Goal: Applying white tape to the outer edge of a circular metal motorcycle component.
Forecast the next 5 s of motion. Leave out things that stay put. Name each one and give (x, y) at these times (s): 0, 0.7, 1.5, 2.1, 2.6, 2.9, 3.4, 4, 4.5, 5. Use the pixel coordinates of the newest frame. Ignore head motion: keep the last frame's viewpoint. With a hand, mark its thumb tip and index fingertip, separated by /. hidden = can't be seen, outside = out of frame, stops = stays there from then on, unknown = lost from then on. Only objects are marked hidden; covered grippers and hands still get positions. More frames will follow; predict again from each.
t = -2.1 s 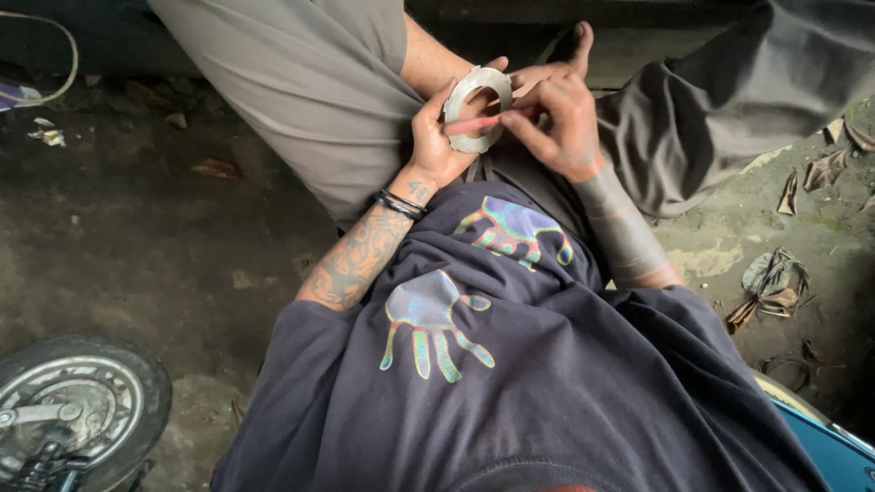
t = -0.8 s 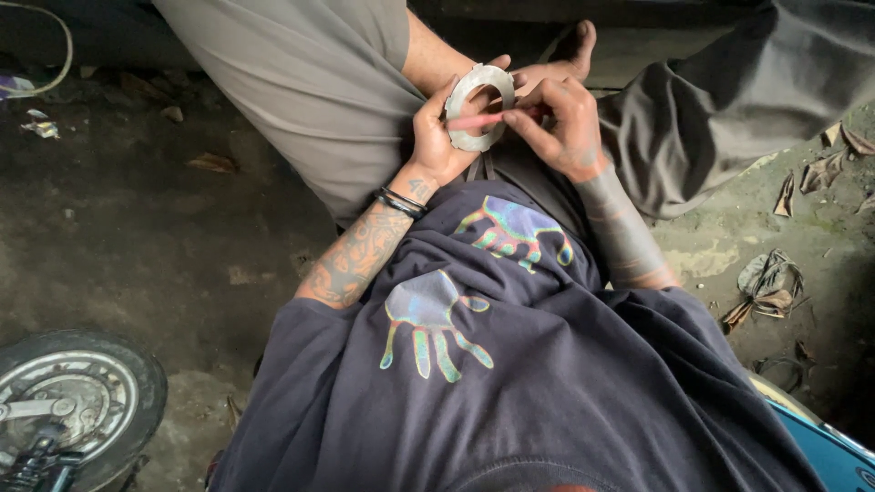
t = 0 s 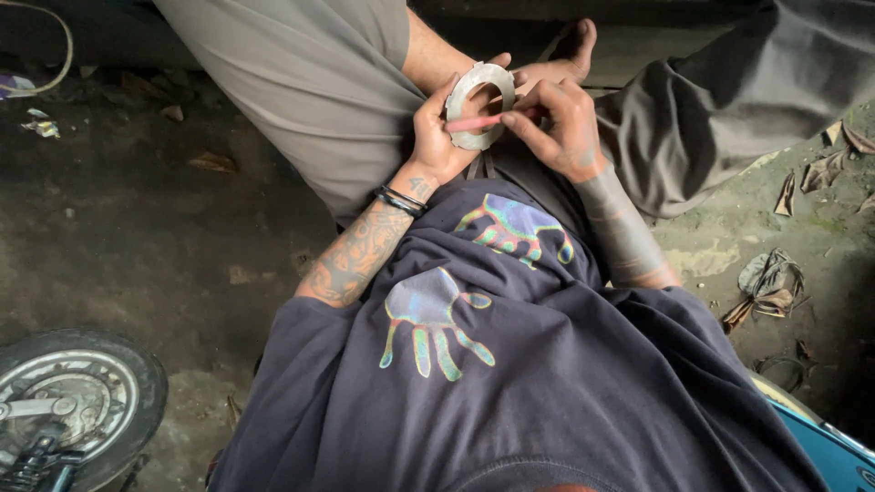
thin pink stick tool: (491, 120) (500, 105) (510, 114) (508, 113) (516, 102) (516, 103) (514, 108) (513, 108) (525, 91) (521, 97)
left hand: (457, 77)/(506, 58) (459, 78)/(507, 56) (464, 95)/(504, 90) (476, 80)/(526, 71) stops
right hand: (508, 118)/(521, 116) (518, 103)/(536, 106) (505, 111)/(545, 101) (502, 109)/(537, 97) (513, 104)/(541, 91) (513, 105)/(540, 94) (509, 109)/(542, 94) (510, 109)/(546, 99) (524, 89)/(557, 87) (515, 97)/(549, 92)

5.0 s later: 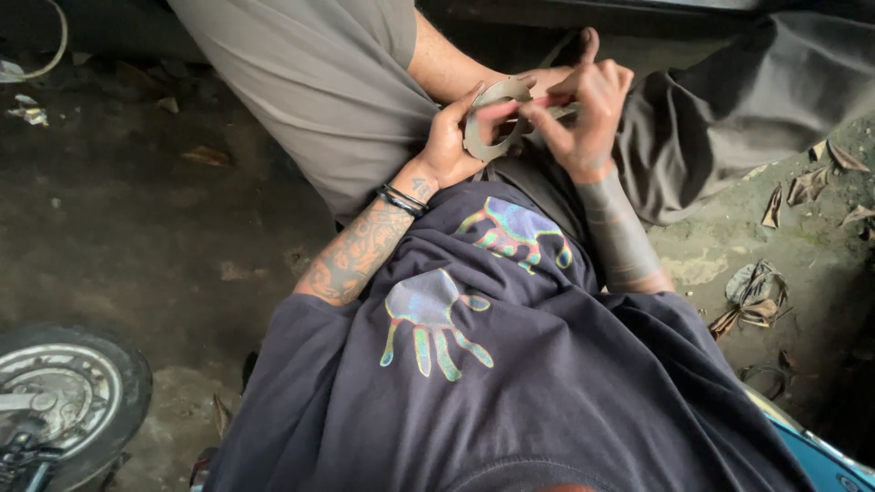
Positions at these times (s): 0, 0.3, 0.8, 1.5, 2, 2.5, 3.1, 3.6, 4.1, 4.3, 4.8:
right hand: (518, 105)/(551, 101) (518, 105)/(552, 102) (518, 105)/(550, 100) (522, 99)/(556, 96) (516, 106)/(545, 100) (530, 93)/(559, 92) (536, 90)/(562, 90) (516, 108)/(544, 99) (534, 94)/(564, 91) (525, 95)/(559, 94) (521, 108)/(548, 102)

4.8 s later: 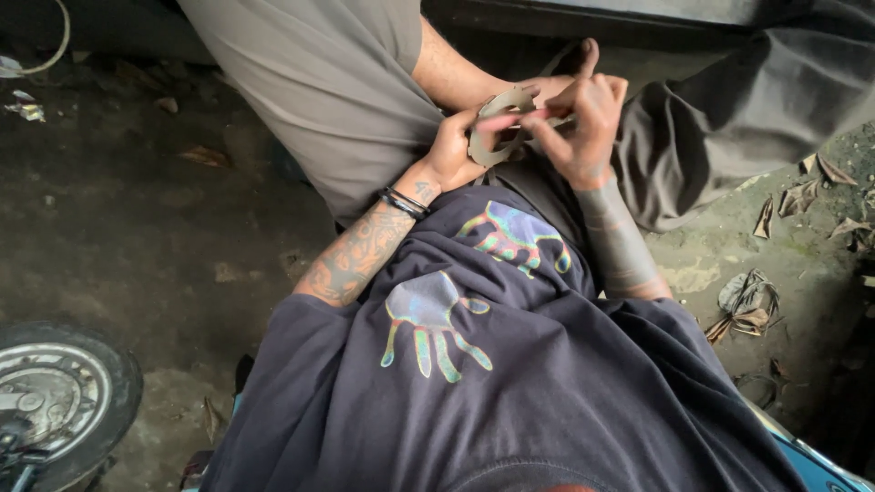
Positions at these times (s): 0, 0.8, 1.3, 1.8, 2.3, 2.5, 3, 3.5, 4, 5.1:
thin pink stick tool: (522, 119) (534, 101) (519, 118) (528, 107) (518, 117) (525, 111) (531, 104) (520, 119) (534, 99) (537, 99)
right hand: (523, 116)/(550, 111) (535, 101)/(566, 103) (519, 118)/(547, 111) (527, 108)/(556, 103) (514, 117)/(545, 108) (522, 111)/(555, 103) (530, 103)/(558, 97) (522, 115)/(547, 110) (536, 96)/(562, 99) (536, 96)/(565, 98)

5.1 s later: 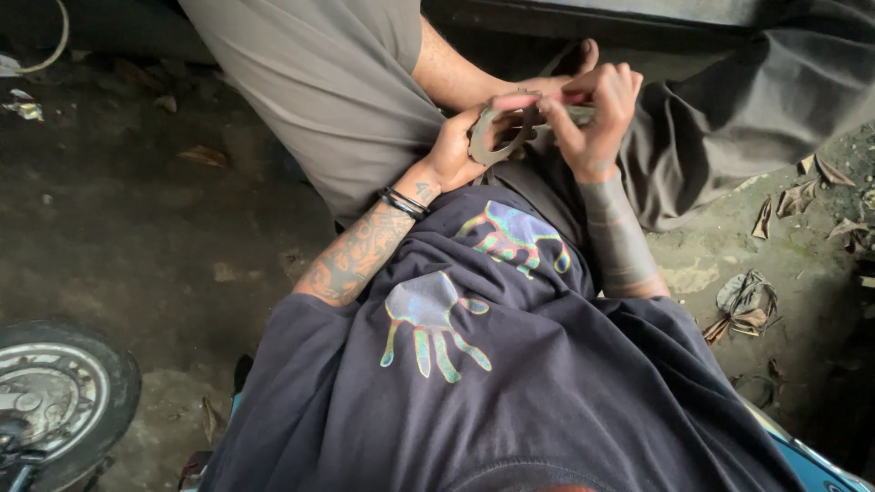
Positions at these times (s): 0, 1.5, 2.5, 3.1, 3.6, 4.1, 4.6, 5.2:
thin pink stick tool: (539, 100) (518, 121) (532, 104) (528, 110) (521, 119) (532, 104) (514, 124) (517, 122)
right hand: (538, 97)/(567, 99) (517, 120)/(545, 112) (532, 103)/(562, 107) (525, 108)/(553, 106) (520, 117)/(547, 115) (529, 99)/(559, 104) (512, 123)/(539, 115) (511, 120)/(544, 114)

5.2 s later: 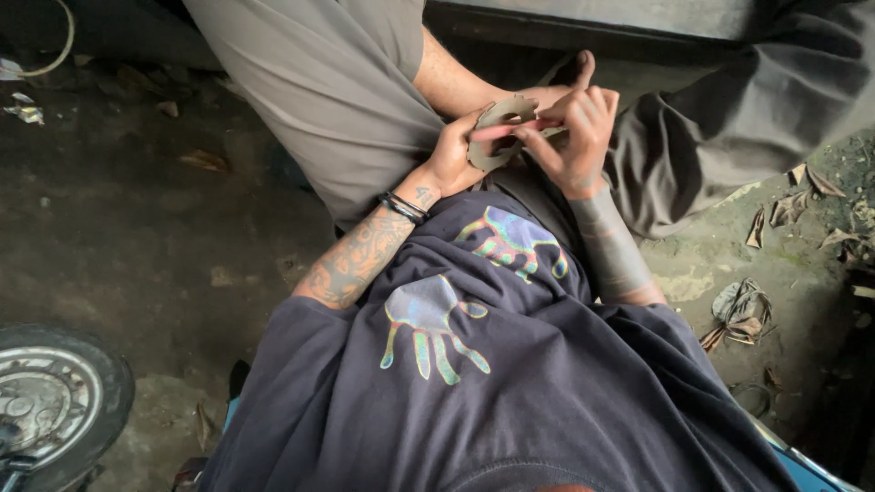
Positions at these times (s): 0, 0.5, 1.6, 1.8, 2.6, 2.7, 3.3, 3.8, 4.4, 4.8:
thin pink stick tool: (517, 128) (536, 108) (522, 123) (523, 123) (533, 114) (536, 110) (530, 112) (515, 134) (531, 112) (523, 125)
right hand: (511, 127)/(543, 121) (539, 105)/(563, 109) (523, 118)/(548, 118) (524, 119)/(552, 118) (529, 109)/(562, 114) (537, 109)/(565, 111) (528, 110)/(560, 111) (512, 133)/(541, 125) (524, 112)/(556, 114) (517, 121)/(550, 124)

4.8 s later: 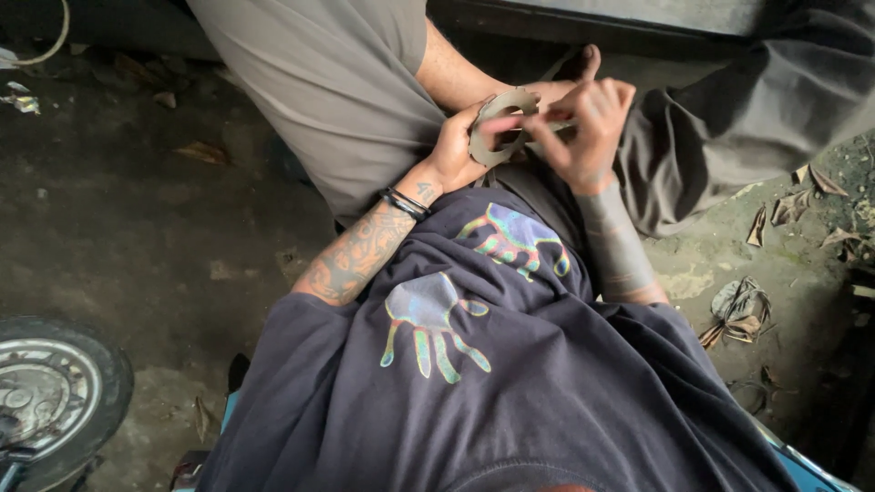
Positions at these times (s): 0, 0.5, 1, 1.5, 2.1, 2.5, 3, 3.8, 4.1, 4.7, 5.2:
thin pink stick tool: (525, 120) (537, 103) (526, 115) (526, 116) (520, 121) (527, 114) (529, 112) (520, 121) (520, 120) (527, 112) (536, 103)
right hand: (519, 117)/(552, 119) (537, 101)/(567, 106) (524, 111)/(554, 115) (524, 112)/(553, 113) (523, 114)/(553, 115) (526, 107)/(555, 112) (525, 110)/(559, 110) (517, 121)/(546, 113) (517, 124)/(546, 111) (523, 111)/(558, 111) (540, 104)/(567, 103)

